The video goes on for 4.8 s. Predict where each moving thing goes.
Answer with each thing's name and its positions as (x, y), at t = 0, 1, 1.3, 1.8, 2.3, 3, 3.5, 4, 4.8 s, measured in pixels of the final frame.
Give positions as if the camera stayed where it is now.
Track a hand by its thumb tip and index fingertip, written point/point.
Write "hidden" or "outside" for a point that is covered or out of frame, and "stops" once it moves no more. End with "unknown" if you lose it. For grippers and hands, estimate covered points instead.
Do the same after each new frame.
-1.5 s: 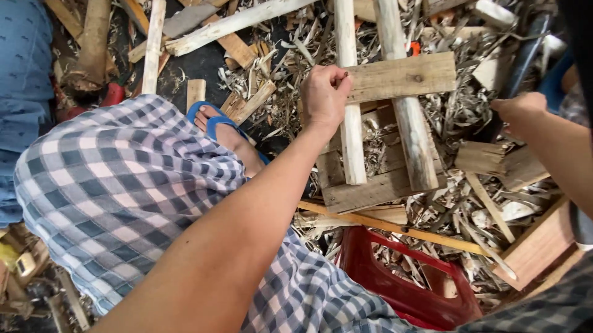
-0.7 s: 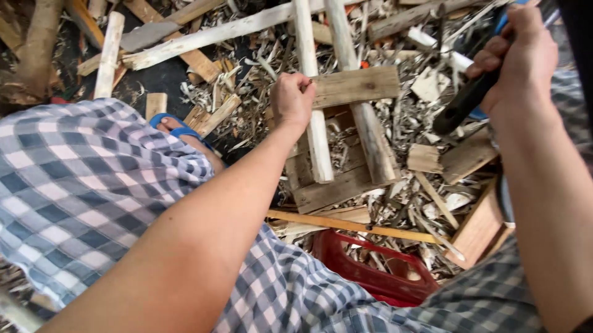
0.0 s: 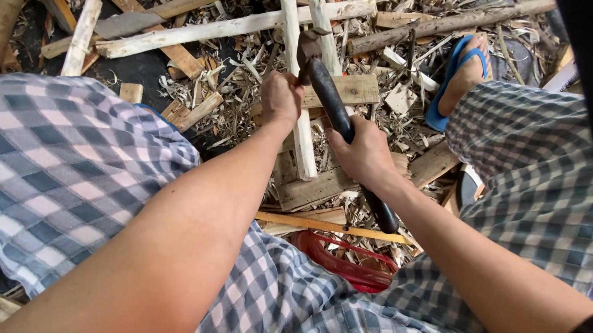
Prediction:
claw hammer with black handle: (341, 125) (336, 124) (331, 132) (336, 120) (338, 121) (337, 125) (329, 127) (330, 115) (338, 116)
left hand: (286, 82)/(291, 78) (290, 92)/(292, 88) (294, 93)/(293, 92) (299, 96)/(296, 94) (295, 93)/(293, 94) (299, 85)/(293, 89) (282, 80)/(284, 81) (300, 85)/(296, 91) (296, 87)/(293, 92)
right hand: (328, 134)/(337, 138) (320, 145)/(329, 143) (318, 147)/(326, 142) (319, 140)/(327, 137) (321, 143)/(328, 142) (324, 139)/(329, 139) (320, 142)/(324, 142) (320, 136)/(327, 134) (324, 136)/(329, 137)

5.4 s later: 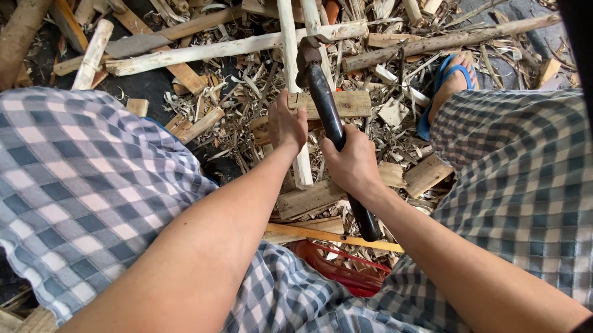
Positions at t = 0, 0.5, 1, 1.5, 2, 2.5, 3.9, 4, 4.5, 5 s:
claw hammer with black handle: (333, 128) (330, 134) (343, 107) (338, 109) (344, 118) (343, 147) (332, 139) (333, 140) (325, 143) (331, 145)
left hand: (301, 109)/(285, 92) (303, 106)/(293, 91) (302, 108)/(291, 90) (301, 108)/(291, 89) (304, 111)/(292, 92) (302, 107)/(292, 89) (300, 107)/(283, 90) (301, 106)/(285, 92) (278, 95)/(283, 102) (288, 94)/(291, 113)
right hand: (322, 146)/(325, 147) (317, 149)/(324, 151) (331, 120)/(336, 121) (328, 129)/(335, 126) (336, 130)/(337, 135) (329, 130)/(336, 141) (319, 141)/(325, 140) (320, 144)/(326, 142) (314, 144)/(317, 145) (319, 141)/(323, 149)

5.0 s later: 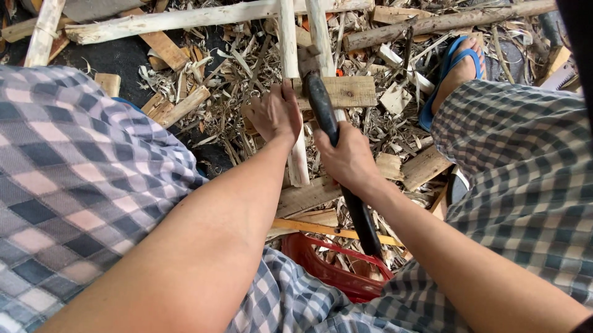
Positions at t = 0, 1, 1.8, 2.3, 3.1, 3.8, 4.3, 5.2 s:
claw hammer with black handle: (334, 139) (339, 118) (339, 111) (331, 135) (345, 105) (330, 131) (336, 126) (338, 114)
left hand: (288, 79)/(289, 100) (290, 83)/(283, 100) (284, 78)/(278, 93) (283, 70)/(286, 96) (285, 80)/(282, 97) (286, 79)/(280, 98) (284, 81)/(284, 102) (283, 74)/(281, 95)
right hand: (322, 135)/(325, 142) (323, 119)/(328, 123) (322, 107)/(330, 114) (317, 130)/(324, 140) (331, 108)/(333, 101) (314, 127)/(320, 134) (319, 115)/(329, 116) (321, 107)/(322, 116)

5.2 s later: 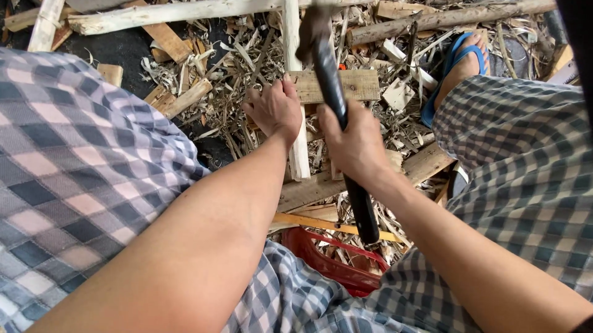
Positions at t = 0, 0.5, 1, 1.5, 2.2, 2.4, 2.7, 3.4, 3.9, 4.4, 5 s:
claw hammer with black handle: (341, 117) (338, 121) (332, 135) (333, 135) (328, 137) (342, 118) (343, 122) (340, 144) (332, 144) (336, 143) (344, 137)
left hand: (289, 78)/(286, 99) (286, 80)/(286, 98) (284, 77)/(279, 92) (304, 101)/(286, 82) (285, 101)/(280, 113) (284, 98)/(270, 107) (290, 92)/(270, 101) (291, 91)/(283, 90) (293, 91)/(283, 90) (296, 96)/(286, 98) (293, 95)/(286, 102)
right hand: (325, 110)/(326, 119) (324, 115)/(328, 125) (318, 130)/(325, 142) (320, 129)/(325, 140) (316, 132)/(320, 144) (326, 108)/(327, 121) (334, 104)/(332, 123) (335, 109)/(332, 129) (333, 106)/(325, 125) (331, 107)/(330, 126) (338, 105)/(335, 125)

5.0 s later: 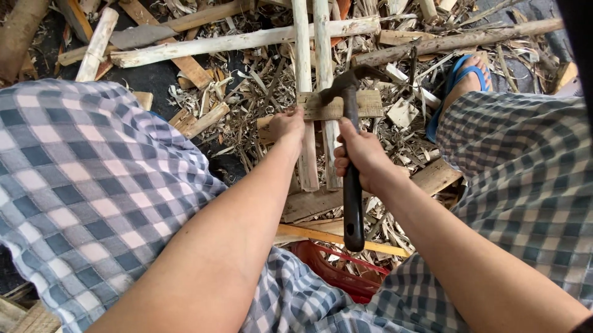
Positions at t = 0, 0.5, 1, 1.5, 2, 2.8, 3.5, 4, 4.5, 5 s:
claw hammer with black handle: (351, 150) (354, 113) (351, 111) (363, 100) (344, 125) (347, 118) (348, 137) (363, 152) (340, 149) (339, 131)
short flat wooden plank: (339, 106) (339, 106) (339, 106) (339, 106) (339, 106) (339, 106) (339, 106) (339, 112) (335, 121) (328, 132)
left hand: (303, 111)/(298, 117) (305, 111)/(288, 125) (306, 107)/(291, 121) (310, 104)/(290, 122) (307, 101)/(283, 123) (306, 110)/(302, 125) (311, 116)/(297, 125) (313, 147)/(289, 138) (308, 155)/(302, 167) (321, 163)/(296, 160)
right hand: (344, 119)/(342, 139) (339, 119)/(342, 125) (338, 120)/(341, 126) (343, 106)/(348, 105) (331, 129)/(336, 133) (334, 115)/(336, 125) (335, 134)/(340, 146) (349, 145)/(352, 160) (327, 142)/(331, 156) (327, 123)/(329, 134)

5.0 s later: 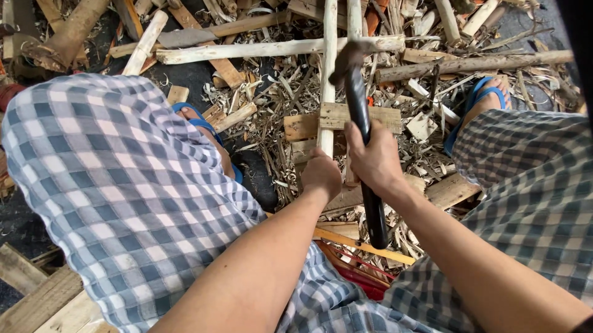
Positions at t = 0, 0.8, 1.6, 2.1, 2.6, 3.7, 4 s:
claw hammer with black handle: (362, 132) (372, 115) (402, 174) (401, 195) (403, 214) (378, 218) (378, 218)
short flat wooden plank: (368, 118) (359, 119) (385, 118) (392, 116) (396, 108) (357, 123) (356, 122)
peeled white wooden pole: (328, 74) (331, 80) (338, 81) (346, 81) (347, 78) (322, 81) (316, 78)
peeled wooden pole with gray stains: (354, 32) (354, 32) (354, 32) (354, 32) (354, 32) (348, 80) (342, 78)
left hand: (339, 166)/(314, 161) (332, 169)/(309, 157) (334, 161)/(311, 153) (329, 157)/(317, 154) (329, 161)/(317, 161) (330, 146)/(315, 156) (329, 151)/(310, 156)
right hand: (351, 124)/(352, 135) (356, 118)/(358, 127) (395, 153)/(393, 167) (394, 190)/(394, 199) (412, 196)/(419, 199) (342, 169)/(351, 163) (344, 177)/(358, 169)

